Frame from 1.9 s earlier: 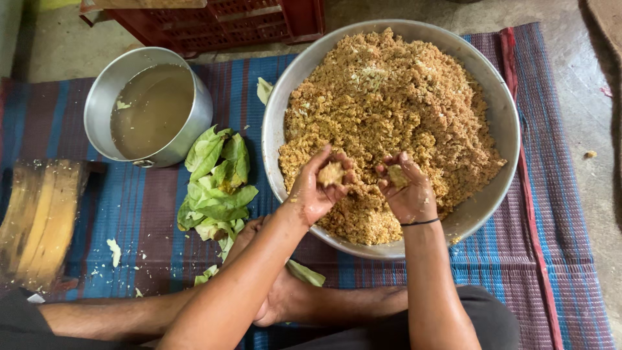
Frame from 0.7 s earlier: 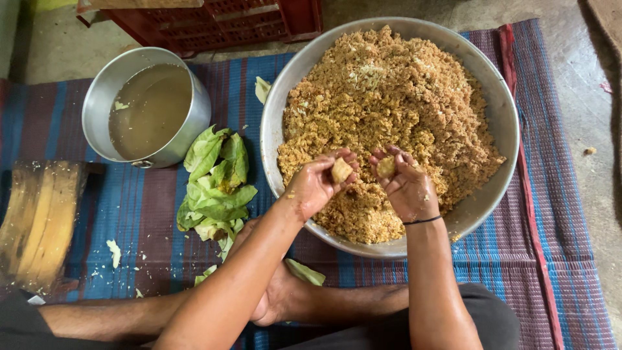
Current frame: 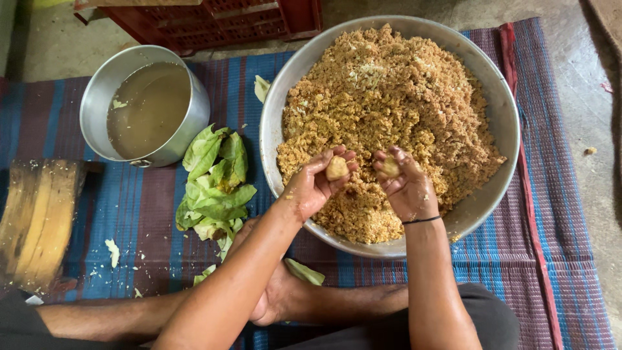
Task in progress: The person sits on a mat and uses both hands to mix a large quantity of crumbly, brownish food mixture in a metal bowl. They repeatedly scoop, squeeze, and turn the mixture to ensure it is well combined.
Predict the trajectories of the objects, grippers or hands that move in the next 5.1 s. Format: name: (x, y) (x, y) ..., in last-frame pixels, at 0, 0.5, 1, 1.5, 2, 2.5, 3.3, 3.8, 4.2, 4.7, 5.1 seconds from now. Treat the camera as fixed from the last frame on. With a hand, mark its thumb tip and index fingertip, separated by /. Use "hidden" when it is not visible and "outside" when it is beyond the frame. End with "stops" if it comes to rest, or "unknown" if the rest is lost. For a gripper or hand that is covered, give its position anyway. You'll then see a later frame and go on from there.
small ball of brown food mixture: (336, 169) (333, 173) (321, 179) (320, 177) (319, 175) (318, 173) (330, 179) (361, 187) (358, 190) (355, 186) (353, 175)
small ball of brown food mixture: (390, 167) (387, 169) (403, 174) (405, 176) (408, 177) (410, 178) (395, 169) (382, 167) (371, 165) (358, 163) (357, 154)
left hand: (326, 149)/(340, 150) (319, 152)/(333, 159) (314, 138)/(322, 163) (315, 141)/(313, 172) (323, 147)/(336, 146) (316, 145)/(320, 159) (328, 158)/(338, 160) (355, 144)/(359, 132) (348, 139)/(355, 125) (343, 149)/(365, 152) (351, 146)/(359, 140)
right hand: (401, 147)/(390, 150) (402, 152)/(394, 157) (417, 143)/(405, 163) (420, 145)/(410, 168) (417, 145)/(411, 169) (420, 147)/(413, 168) (410, 152)/(397, 160) (397, 171)/(386, 134) (383, 173)/(377, 140) (388, 163)/(375, 136) (393, 155)/(369, 157)

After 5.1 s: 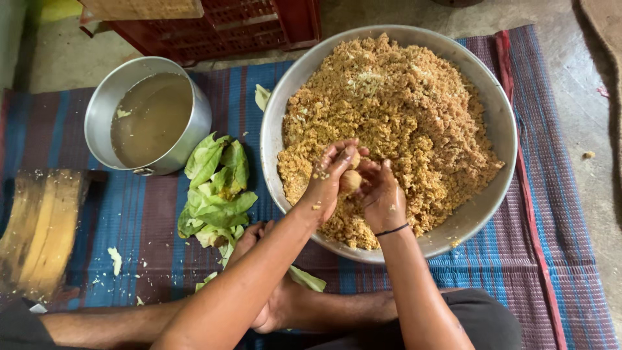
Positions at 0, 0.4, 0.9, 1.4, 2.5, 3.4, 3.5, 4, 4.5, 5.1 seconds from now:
small ball of brown food mixture: (350, 181) (330, 155) (320, 172) (330, 172) (328, 179) (328, 178) (323, 186) (324, 178) (329, 176) (322, 177)
small ball of brown food mixture: (354, 160) (368, 170) (387, 182) (386, 175) (382, 180) (392, 179) (395, 186) (393, 180) (393, 174) (401, 177)
left hand: (348, 152)/(355, 146) (317, 143)/(338, 139) (313, 140)/(317, 165) (321, 158)/(332, 156) (320, 159)/(335, 160) (324, 155)/(334, 169) (321, 152)/(325, 173) (320, 152)/(328, 168) (324, 155)/(334, 165) (318, 154)/(326, 168)
right hand: (390, 160)/(366, 163) (392, 158)/(385, 184) (399, 158)/(391, 173) (397, 154)/(383, 163) (396, 158)/(383, 165) (403, 159)/(394, 167) (408, 156)/(397, 177) (405, 158)/(395, 166) (409, 151)/(391, 160) (412, 156)/(401, 168)

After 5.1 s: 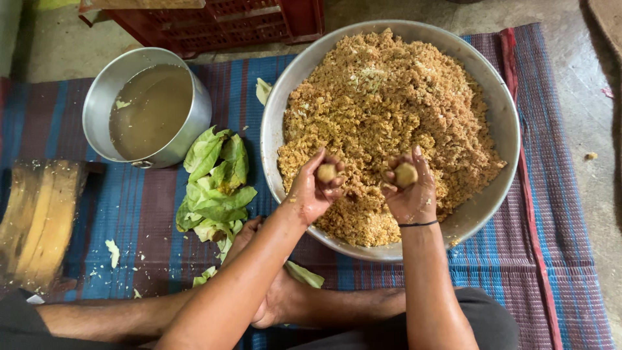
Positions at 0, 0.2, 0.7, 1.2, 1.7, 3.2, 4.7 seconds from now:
small ball of brown food mixture: (326, 173) (321, 180) (319, 181) (319, 182) (322, 185) (368, 203) (332, 181)
small ball of brown food mixture: (405, 174) (406, 181) (404, 185) (407, 182) (404, 186) (372, 171) (335, 158)
left hand: (322, 150)/(330, 163) (322, 147)/(324, 168) (320, 148)/(322, 169) (320, 150)/(321, 172) (321, 146)/(323, 175) (360, 168)/(364, 156) (321, 150)/(345, 148)
right hand: (417, 153)/(406, 165) (419, 151)/(409, 170) (413, 156)/(403, 167) (424, 154)/(412, 170) (415, 152)/(409, 173) (409, 164)/(388, 136) (386, 162)/(374, 152)

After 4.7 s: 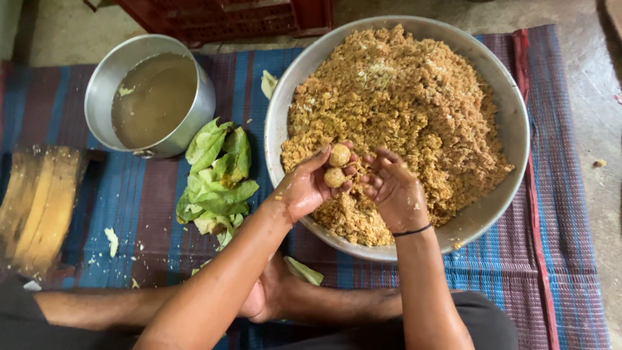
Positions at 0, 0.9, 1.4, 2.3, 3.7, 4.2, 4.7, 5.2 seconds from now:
small ball of brown food mixture: (334, 178) (331, 183) (335, 185) (324, 181) (353, 57) (346, 75) (339, 96) (329, 121)
small ball of brown food mixture: (339, 155) (332, 153) (344, 161) (327, 147) (357, 45) (339, 79) stops
left hand: (324, 147)/(349, 144) (348, 176)/(347, 144) (348, 172)/(353, 148) (311, 137)/(335, 144) (328, 1)/(334, 14) (328, 67)/(324, 50) (299, 76)/(305, 83) (330, 97)/(347, 106)
right hand: (391, 161)/(379, 150) (372, 173)/(372, 164) (370, 172)/(372, 156) (388, 168)/(384, 164) (384, 154)/(383, 153) (446, 120)/(447, 122) (453, 122)/(461, 110) (389, 111)/(386, 96)

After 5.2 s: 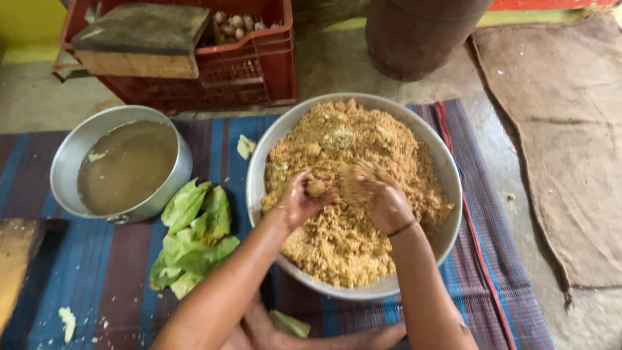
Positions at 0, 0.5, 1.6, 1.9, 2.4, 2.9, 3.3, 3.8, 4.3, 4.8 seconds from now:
small ball of brown food mixture: (316, 187) hidden (331, 210) (348, 205) (393, 202) (369, 213) (351, 221) (351, 221) hidden hidden
small ball of brown food mixture: (313, 150) (313, 150) (313, 150) (313, 150) (313, 177) (312, 206) (307, 214) (315, 212) hidden hidden
left hand: (310, 167)/(324, 173) (335, 191)/(343, 196) (323, 199)/(337, 201) (325, 184)/(338, 181) (314, 164)/(324, 141) (309, 188)/(318, 194) (307, 198)/(311, 202) (310, 200)/(318, 199) (326, 199)/(331, 203) (311, 210)/(318, 213)
right hand: (360, 178)/(356, 167) (372, 192)/(358, 193) (374, 191)/(371, 187) (366, 200)/(353, 201) (396, 188)/(378, 194) (368, 205)/(362, 210) (409, 191)/(412, 193) (404, 177)/(397, 177) (365, 205)/(350, 207) (358, 204)/(351, 205)

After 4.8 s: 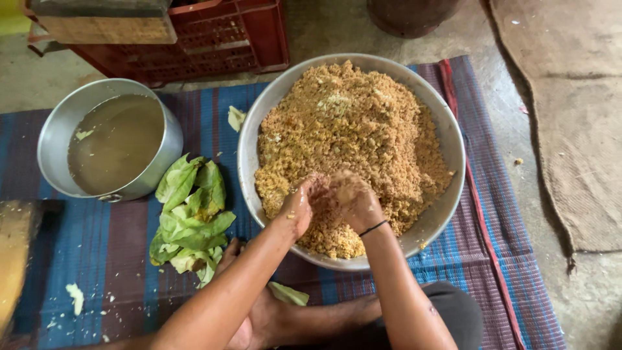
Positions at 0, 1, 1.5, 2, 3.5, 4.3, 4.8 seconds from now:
small ball of brown food mixture: hidden (357, 182) (365, 179) (374, 176) (360, 161) (335, 182) (286, 135)
small ball of brown food mixture: hidden (320, 170) (338, 163) (312, 172) (310, 167) (324, 207) (291, 151)
left hand: (308, 180)/(316, 182) (311, 168)/(324, 157) (329, 164)/(336, 152) (308, 145)/(328, 156) (300, 159)/(315, 148) (311, 169)/(335, 180) (280, 119)/(290, 130)
right hand: (357, 172)/(349, 173) (355, 184)/(352, 178) (368, 166)/(359, 169) (378, 159)/(370, 162) (388, 174)/(357, 150) (355, 180)/(351, 166) (376, 162)/(373, 159)

